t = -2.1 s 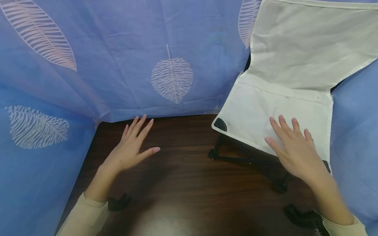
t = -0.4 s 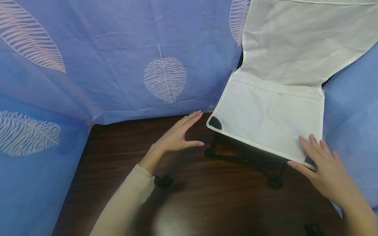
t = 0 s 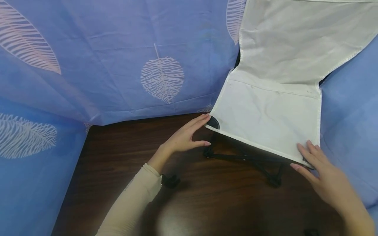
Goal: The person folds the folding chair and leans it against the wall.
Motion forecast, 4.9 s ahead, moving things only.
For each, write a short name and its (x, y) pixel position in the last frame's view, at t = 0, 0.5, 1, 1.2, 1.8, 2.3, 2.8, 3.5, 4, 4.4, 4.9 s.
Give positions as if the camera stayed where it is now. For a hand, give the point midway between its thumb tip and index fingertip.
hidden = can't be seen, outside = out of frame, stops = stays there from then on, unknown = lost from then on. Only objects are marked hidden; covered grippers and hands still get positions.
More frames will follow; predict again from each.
white fabric folding chair: (275, 90) (275, 89) (274, 89) (274, 90) (264, 91) (247, 90) (229, 91) (205, 91) (191, 91) (183, 91) (178, 91)
left hand: (214, 131) (221, 130) (220, 127) (220, 128) (216, 136) (207, 142) (193, 148) (175, 152) (162, 154) (154, 156) (148, 156)
right hand: (302, 156) (307, 156) (308, 156) (307, 156) (306, 159) (295, 155) (281, 154) (262, 150) (249, 146) (241, 144) (235, 145)

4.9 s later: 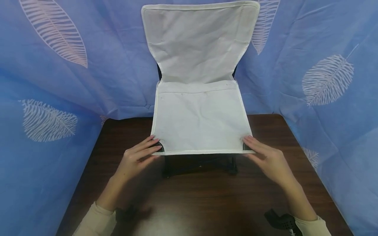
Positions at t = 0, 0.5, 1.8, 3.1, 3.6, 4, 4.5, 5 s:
white fabric folding chair: (198, 90) (199, 90) (198, 93) (198, 96) (198, 98) (199, 100) (199, 100) (200, 103)
left hand: (164, 152) (163, 149) (161, 156) (162, 150) (168, 142) (177, 135) (184, 131) (198, 128)
right hand: (250, 148) (249, 148) (250, 153) (247, 151) (239, 141) (233, 134) (226, 127) (215, 125)

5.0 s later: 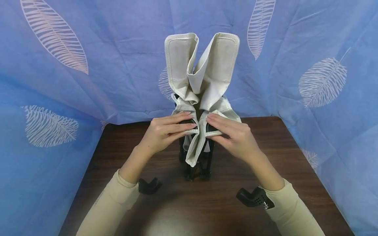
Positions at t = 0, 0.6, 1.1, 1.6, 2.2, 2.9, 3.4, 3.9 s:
left hand: (196, 130) (201, 132) (201, 134) (199, 134) (196, 131) (165, 132) (178, 153) (189, 166)
right hand: (213, 128) (210, 129) (209, 131) (209, 131) (220, 131) (241, 134) (217, 161) (208, 164)

